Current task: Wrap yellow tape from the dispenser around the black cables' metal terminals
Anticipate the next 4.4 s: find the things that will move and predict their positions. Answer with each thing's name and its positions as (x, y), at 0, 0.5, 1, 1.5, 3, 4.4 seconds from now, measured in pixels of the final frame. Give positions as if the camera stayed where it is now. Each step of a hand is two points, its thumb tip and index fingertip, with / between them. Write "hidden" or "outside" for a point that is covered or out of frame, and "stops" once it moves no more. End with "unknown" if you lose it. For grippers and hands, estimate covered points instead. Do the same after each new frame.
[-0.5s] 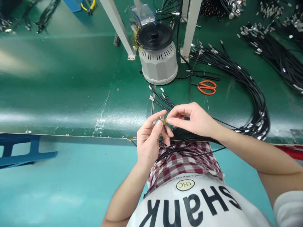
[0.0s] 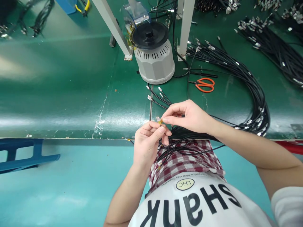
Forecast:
black cable with metal terminal: (160, 122) (159, 121) (156, 123) (151, 119) hidden hidden
black cable with metal terminal: (151, 99) (151, 99) (151, 99) (151, 99) (148, 108) (145, 123)
piece of yellow tape: (160, 122) (159, 122) (157, 124) (152, 120) hidden hidden
left hand: (166, 127)/(161, 130) (163, 126)/(163, 128) (163, 128)/(159, 130) (156, 123)/(156, 126) (153, 119)/(158, 121) (165, 130)/(159, 123)
right hand: (164, 122)/(162, 123) (161, 122)/(159, 121) (159, 126)/(158, 125) (154, 114)/(152, 116) (147, 109)/(148, 109) (145, 114)/(174, 132)

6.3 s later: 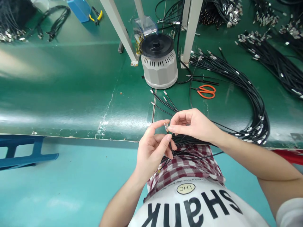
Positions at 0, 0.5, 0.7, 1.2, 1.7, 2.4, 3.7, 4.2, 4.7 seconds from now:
left hand: (173, 135)/(168, 123) (172, 136)/(169, 124) (172, 135)/(168, 124) (171, 134)/(166, 123) (173, 136)/(168, 125) (173, 137)/(169, 125) (169, 133)/(167, 125) (172, 135)/(165, 132) (169, 134)/(167, 136)
right hand: (168, 135)/(171, 130) (167, 135)/(171, 131) (167, 133)/(170, 130) (169, 137)/(172, 133) (168, 137)/(171, 131) (169, 137)/(171, 132) (167, 134)/(170, 131) (168, 134)/(168, 129) (168, 132)/(166, 126)

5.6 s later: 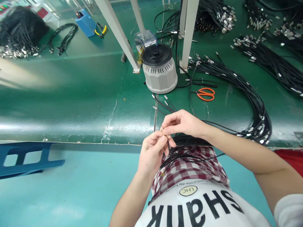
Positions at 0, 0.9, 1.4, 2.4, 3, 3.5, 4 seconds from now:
black cable with metal terminal: (163, 132) (147, 140) (148, 134) (149, 123) stops
black cable with metal terminal: (156, 108) (145, 111) (141, 117) (145, 120) (148, 122) (152, 123) (149, 124)
piece of yellow tape: (162, 132) hidden hidden (149, 122) stops
left hand: (168, 135)/(169, 139) (139, 136)/(145, 136) (146, 133)/(147, 125) (155, 125)/(159, 131) (158, 129)/(162, 133) (161, 130)/(163, 133) (160, 130)/(164, 131)
right hand: (164, 134)/(163, 131) (166, 122)/(167, 122) (163, 131)/(163, 135) (154, 120)/(152, 123) (156, 124)/(155, 126) (161, 123)/(161, 127) (163, 123)/(161, 124)

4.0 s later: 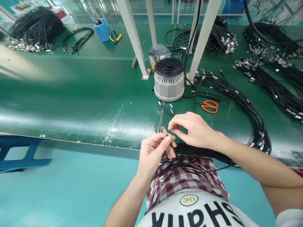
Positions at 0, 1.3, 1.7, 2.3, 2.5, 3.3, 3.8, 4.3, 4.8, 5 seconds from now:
black cable with metal terminal: (165, 131) (156, 133) (159, 132) (162, 135) (157, 135) (166, 147) (159, 150) (162, 151) (173, 139) (180, 138)
piece of yellow tape: hidden hidden hidden (143, 80) (147, 89) (180, 137) (178, 140) (180, 137) (186, 139) (183, 140)
left hand: (172, 138)/(175, 139) (163, 137)/(167, 140) (166, 136)/(170, 140) (170, 140)/(173, 143) (165, 140)/(168, 143) (180, 144)/(178, 138) (177, 141)/(176, 139) (178, 142)/(179, 137) (179, 144)/(172, 139) (185, 145)/(175, 138)
right hand: (174, 131)/(172, 132) (152, 64)/(148, 68) unknown

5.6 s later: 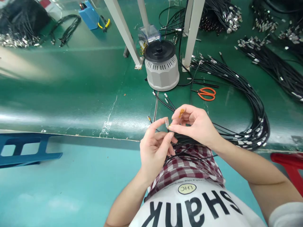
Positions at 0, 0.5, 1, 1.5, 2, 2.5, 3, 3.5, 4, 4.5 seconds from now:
black cable with metal terminal: (168, 125) (168, 125) (166, 126) (165, 126) (164, 126) (164, 125) (164, 126) (166, 130) (144, 130) hidden
piece of yellow tape: (169, 127) (169, 128) (168, 127) (167, 126) (164, 127) (164, 126) (164, 127) (166, 130) (144, 129) hidden
piece of yellow tape: (182, 113) (182, 113) (179, 114) (180, 113) (178, 110) (177, 110) (178, 111) (176, 110) (178, 95) hidden
left hand: (173, 134)/(166, 121) (174, 135)/(167, 121) (166, 129)/(165, 126) (165, 129)/(164, 130) (168, 131)/(164, 136) (166, 130)/(165, 134) (168, 132)/(164, 134) (168, 134)/(169, 137) (153, 132)/(144, 123) (164, 136)/(167, 135)
right hand: (169, 132)/(174, 120) (169, 131)/(174, 121) (169, 130)/(172, 122) (171, 127)/(172, 119) (167, 128)/(170, 117) (166, 127)/(169, 116) (166, 130)/(171, 119) (167, 132)/(168, 119) (173, 111)/(173, 102) (176, 112)/(176, 104)

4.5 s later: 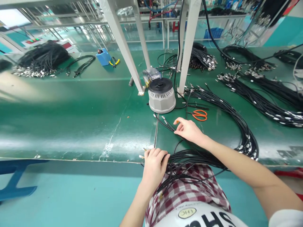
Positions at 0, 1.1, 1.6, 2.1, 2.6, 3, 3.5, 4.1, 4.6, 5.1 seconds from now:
black cable with metal terminal: (164, 119) (172, 142) (172, 145) (174, 148) (163, 144) (162, 144) (162, 144) (163, 146) (158, 149) (162, 149)
piece of yellow tape: hidden (181, 146) (182, 145) (179, 146) (176, 146) (175, 143) (175, 144) (176, 146) (172, 146) (177, 147)
left hand: (167, 155)/(169, 154) (180, 150)/(179, 144) (178, 149)/(180, 149) (177, 148)/(180, 149) (174, 144)/(172, 144) (174, 145)/(171, 145) (174, 145)/(171, 146) (174, 146)/(172, 147) (173, 147)/(171, 148) (177, 148)/(174, 149)
right hand: (176, 132)/(175, 125) (182, 134)/(185, 159) (180, 138)/(190, 159) (178, 141)/(189, 158) (177, 148)/(175, 137) (178, 143)/(179, 137) (180, 149)/(179, 141) (179, 152)/(179, 140) (191, 148)/(190, 139) (180, 153)/(183, 143)

